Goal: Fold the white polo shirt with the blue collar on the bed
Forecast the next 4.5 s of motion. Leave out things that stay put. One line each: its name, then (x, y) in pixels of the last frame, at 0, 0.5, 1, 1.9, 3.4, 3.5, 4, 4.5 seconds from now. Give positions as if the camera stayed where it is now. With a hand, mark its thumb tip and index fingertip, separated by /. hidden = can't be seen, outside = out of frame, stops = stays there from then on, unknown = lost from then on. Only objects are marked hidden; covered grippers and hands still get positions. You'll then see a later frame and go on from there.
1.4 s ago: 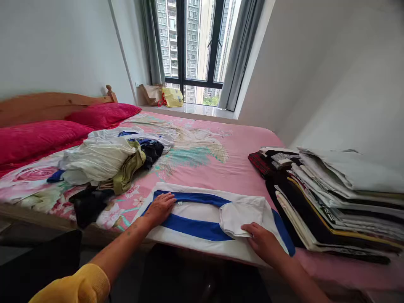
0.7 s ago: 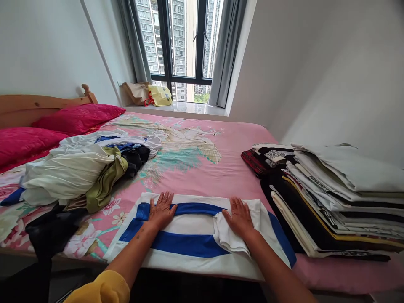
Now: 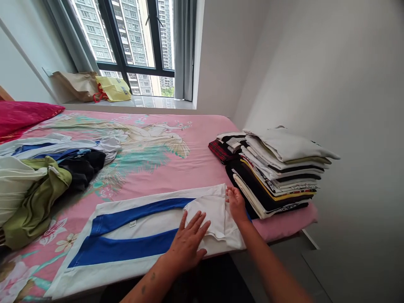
white polo shirt with blue collar: (158, 229) (159, 231) (160, 228) (159, 232) (162, 234) (162, 234) (174, 233) (175, 240)
left hand: (200, 248)/(212, 223) (210, 205)/(213, 209) (213, 222)/(215, 214) (218, 236)/(224, 225) (196, 241)/(207, 228) (195, 241)/(206, 231) (196, 237)/(194, 218) (81, 256)/(60, 257)
right hand: (229, 190)/(227, 188) (228, 226)/(220, 219) (219, 197)/(215, 187) (229, 182)/(225, 181) (241, 223)/(235, 221) (238, 222)/(232, 220) (207, 225)/(210, 209) (202, 224)/(206, 209)

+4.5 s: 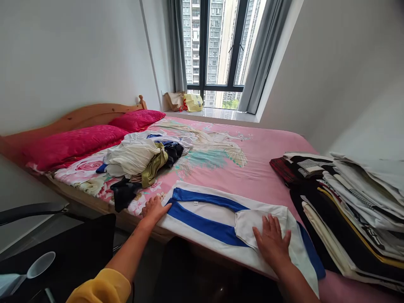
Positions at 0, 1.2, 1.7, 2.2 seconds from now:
white polo shirt with blue collar: (227, 226) (224, 222) (222, 219) (226, 220)
left hand: (170, 202)/(160, 198) (162, 204)/(167, 196) (169, 203)/(173, 198) (171, 192)/(179, 195)
right hand: (256, 226)/(262, 215) (176, 199)/(178, 192) (178, 196)/(180, 189) (180, 197)/(180, 190)

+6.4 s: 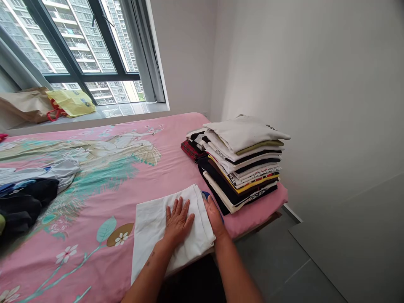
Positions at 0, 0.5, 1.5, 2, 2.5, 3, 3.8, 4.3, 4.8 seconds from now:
white polo shirt with blue collar: (170, 231) (171, 236) (168, 245) (165, 250) (157, 253) (112, 213) (135, 251) (129, 266) (139, 253)
left hand: (191, 214)/(189, 201) (206, 231)/(203, 210) (159, 292)/(138, 256) (146, 294)/(128, 271) (135, 289)/(138, 278) (67, 234)/(78, 224) outside/(119, 293) (112, 279)/(125, 254) (126, 250)/(120, 237)
right hand: (207, 194)/(197, 192) (212, 208)/(206, 203) (137, 248)/(134, 235) (144, 222)/(142, 208) unknown

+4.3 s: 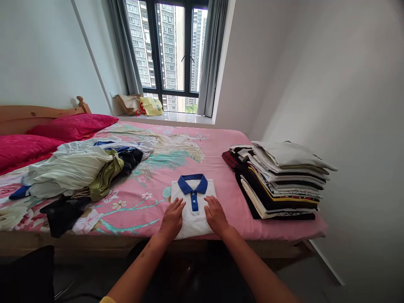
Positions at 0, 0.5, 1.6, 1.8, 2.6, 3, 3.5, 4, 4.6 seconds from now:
left hand: (180, 212)/(186, 203) (184, 203)/(179, 195) (184, 228)/(185, 217) (213, 232)/(212, 215) (217, 257)/(218, 233) (193, 221)/(188, 207) (179, 197)/(178, 188) (168, 190)/(167, 184) (175, 191)/(174, 183)
right hand: (207, 206)/(204, 199) (203, 207)/(209, 199) (232, 269)/(232, 254) (242, 272)/(238, 259) (233, 276)/(229, 276) (228, 272)/(225, 277) (223, 272)/(218, 275) (223, 241)/(220, 239) (208, 185)/(210, 180)

